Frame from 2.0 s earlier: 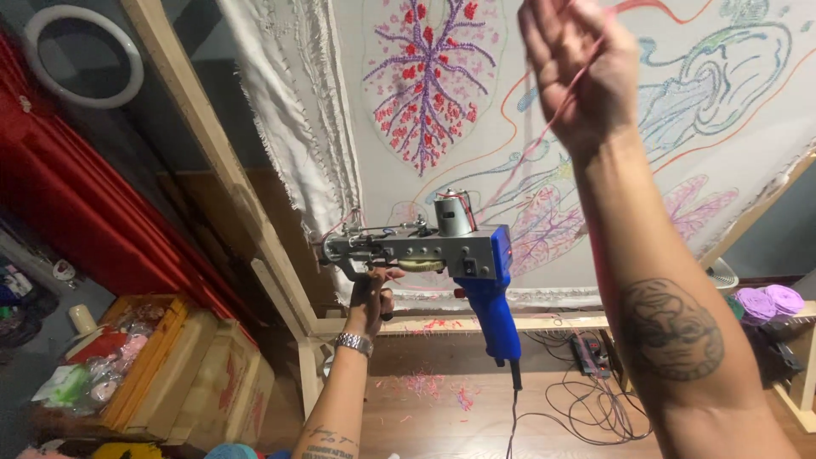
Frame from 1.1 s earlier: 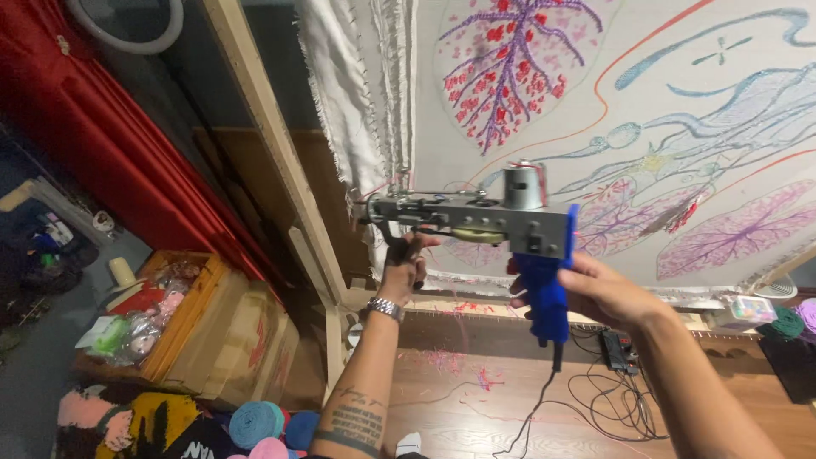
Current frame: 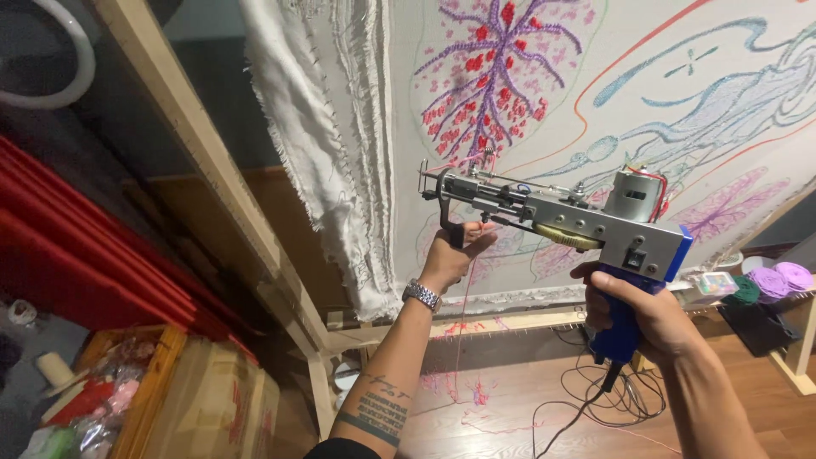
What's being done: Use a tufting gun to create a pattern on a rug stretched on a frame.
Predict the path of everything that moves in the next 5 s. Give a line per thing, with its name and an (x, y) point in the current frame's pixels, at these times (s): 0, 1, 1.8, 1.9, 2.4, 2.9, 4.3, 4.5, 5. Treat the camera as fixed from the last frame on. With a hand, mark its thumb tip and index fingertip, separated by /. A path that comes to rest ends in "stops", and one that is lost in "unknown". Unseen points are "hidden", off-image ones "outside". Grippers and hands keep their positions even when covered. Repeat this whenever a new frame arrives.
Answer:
silver and blue tufting gun: (599, 232) (627, 206) (542, 189) (554, 194) (552, 185) (552, 188) (539, 185) (549, 177) (546, 186)
pink yarn strand: (464, 312) (488, 260) (458, 250) (460, 259) (468, 244) (476, 229) hidden hidden (462, 223)
left hand: (491, 240)/(490, 230) (518, 192)/(519, 180) (477, 159)/(465, 155) (477, 163)/(468, 161) (450, 154)/(431, 154) (457, 154)/(441, 174) (422, 150)/(405, 156) (430, 152)/(412, 160) (442, 154)/(429, 160)
right hand: (600, 280)/(581, 279) (602, 260)/(598, 244) (522, 243)/(526, 241) (519, 250)/(517, 239) (511, 234)/(509, 214) (530, 242)/(528, 224) (503, 224)/(499, 212) (514, 226)/(500, 204) (582, 235)/(589, 222)

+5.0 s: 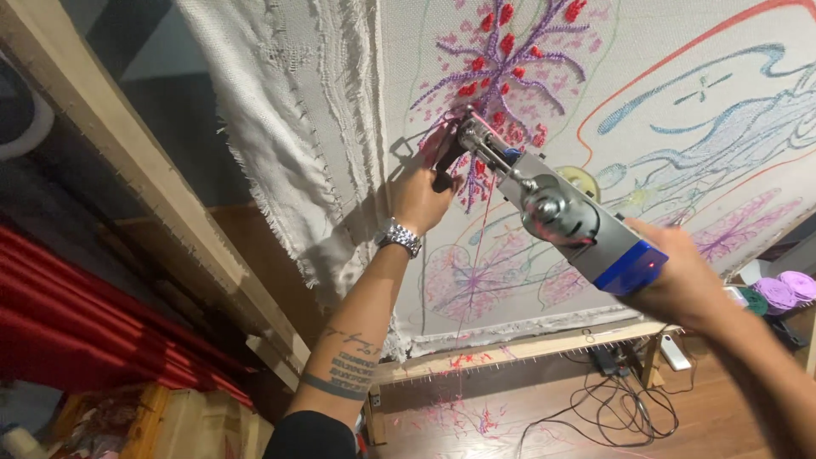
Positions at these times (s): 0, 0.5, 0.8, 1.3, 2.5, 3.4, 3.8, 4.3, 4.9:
silver and blue tufting gun: (567, 219) (557, 223) (555, 225) (563, 219) (574, 226) (597, 225) (601, 217) (592, 220) (593, 225)
pink yarn strand: (479, 261) (470, 279) (475, 278) (489, 270) (484, 281) (505, 271) (517, 285) (507, 290) (517, 291)
left hand: (454, 182)/(440, 187) (453, 175)/(442, 162) (445, 179)/(425, 187) (443, 176)/(427, 189) (461, 176)/(445, 189) (494, 171)/(481, 194) (495, 167)/(481, 191) (487, 168)/(470, 191) (481, 170)/(476, 183)
right hand: (609, 274)/(616, 260) (620, 267)/(608, 220) (597, 277)/(591, 238) (518, 279)/(513, 257) (567, 282)/(577, 272) (680, 273)/(658, 202) (694, 263)/(646, 192) (577, 283)/(573, 261) (612, 280)/(610, 260)

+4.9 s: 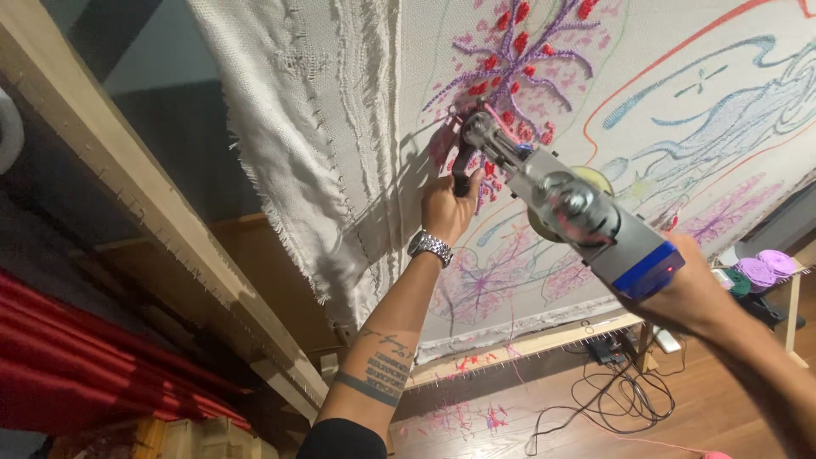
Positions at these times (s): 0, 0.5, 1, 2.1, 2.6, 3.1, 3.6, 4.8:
silver and blue tufting gun: (584, 223) (579, 229) (617, 244) (672, 311) (645, 329) (645, 334) (623, 338) (617, 387)
pink yarn strand: (513, 293) (504, 292) (513, 285) (562, 332) (535, 342) (541, 352) (528, 352) (515, 390)
left hand: (469, 174)/(464, 187) (460, 177)/(462, 197) (508, 209)/(492, 200) (434, 156)/(445, 120) (450, 138)/(443, 127) (446, 135)/(444, 136) (429, 173)/(429, 171) (464, 144)/(443, 92)
right hand: (607, 276)/(604, 256) (618, 283)/(608, 241) (616, 322)/(618, 303) (661, 396)/(662, 341) (642, 416)/(638, 394) (635, 417)/(642, 389) (625, 419)/(619, 389) outside/(606, 432)

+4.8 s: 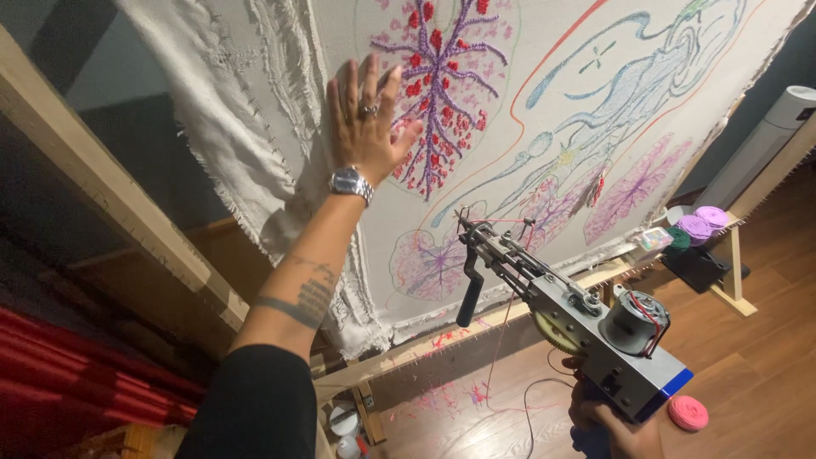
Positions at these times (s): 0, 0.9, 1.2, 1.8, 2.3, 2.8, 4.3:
silver and blue tufting gun: (589, 334) (636, 330) (639, 331) (643, 329) (653, 327) (651, 322) (633, 314)
pink yarn strand: (497, 351) (501, 397) (512, 415) (520, 430) (525, 431) (537, 429) (530, 426)
left hand: (424, 120)/(395, 69) (512, 325)/(521, 334) (519, 333)/(526, 333) (523, 343)/(535, 337) (525, 356)/(544, 343) (524, 351)/(542, 338) (509, 345)/(525, 339)
right hand: (590, 413)/(583, 376) (659, 396)/(639, 383) (669, 394)/(646, 378) (674, 389)/(629, 365) (687, 389)/(646, 368) (687, 384)/(645, 362) (653, 357)/(629, 345)

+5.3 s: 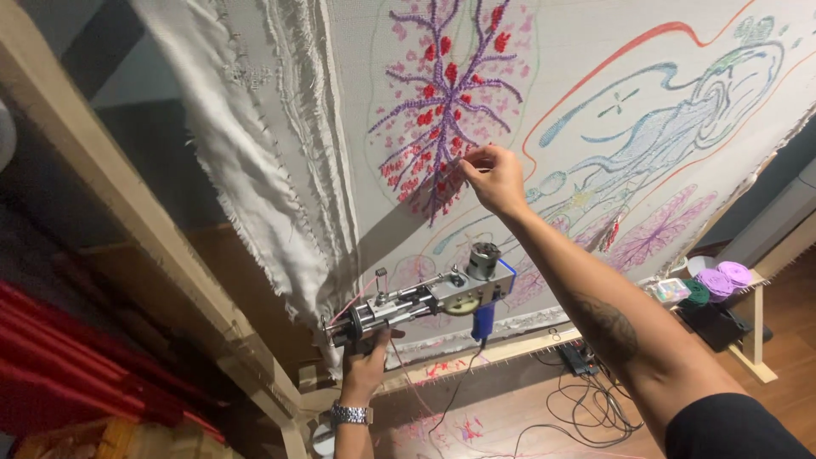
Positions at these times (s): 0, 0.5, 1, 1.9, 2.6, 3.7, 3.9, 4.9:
silver and blue tufting gun: (465, 293) (474, 294) (478, 291) (551, 284) (583, 299) (598, 327) (541, 306) (429, 366)
pink yarn strand: (408, 382) (409, 377) (420, 386) (455, 381) (464, 380) (478, 384) (496, 378) (618, 368)
left hand: (386, 333)/(394, 334) (390, 322)/(402, 323) (392, 321)/(407, 323) (450, 304)/(463, 301) (474, 322)/(487, 321) (495, 295)/(505, 305) (461, 288)/(464, 295) (365, 385)/(359, 386)
right hand: (463, 165)/(465, 163) (469, 162)/(468, 165) (503, 195)/(506, 193) (563, 313)/(557, 318) (594, 344)/(585, 345) (484, 401)/(471, 381) (525, 438)/(532, 447) (681, 330)/(674, 321)

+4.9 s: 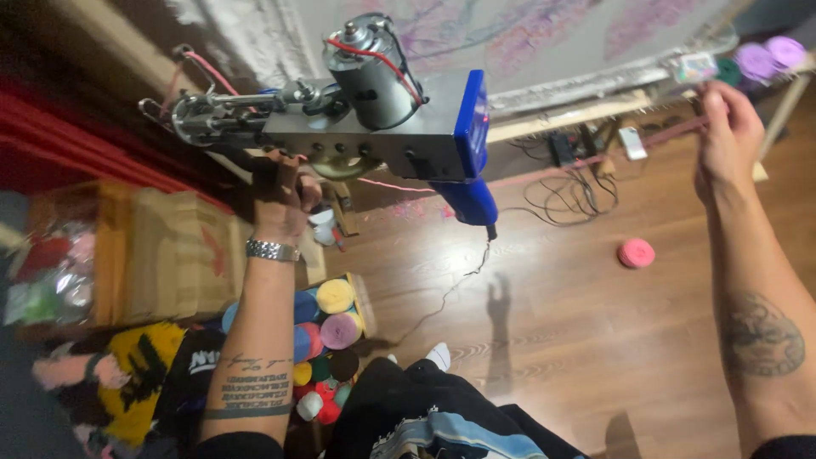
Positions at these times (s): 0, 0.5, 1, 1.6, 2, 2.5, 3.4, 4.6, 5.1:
silver and blue tufting gun: (370, 140) (505, 122) (516, 156) (659, 191) (700, 187) (686, 187) (641, 86) (631, 4) outside
pink yarn strand: (612, 150) hidden hidden (517, 226) (529, 234) (503, 218) (468, 196) (469, 125) (447, 115)
left hand: (291, 157)/(288, 159) (398, 111)/(411, 113) (438, 108)/(438, 118) (547, 128)/(560, 137) (565, 121)/(582, 131) (556, 115)/(569, 122) (492, 58)/(508, 68) outside/(485, 6) outside

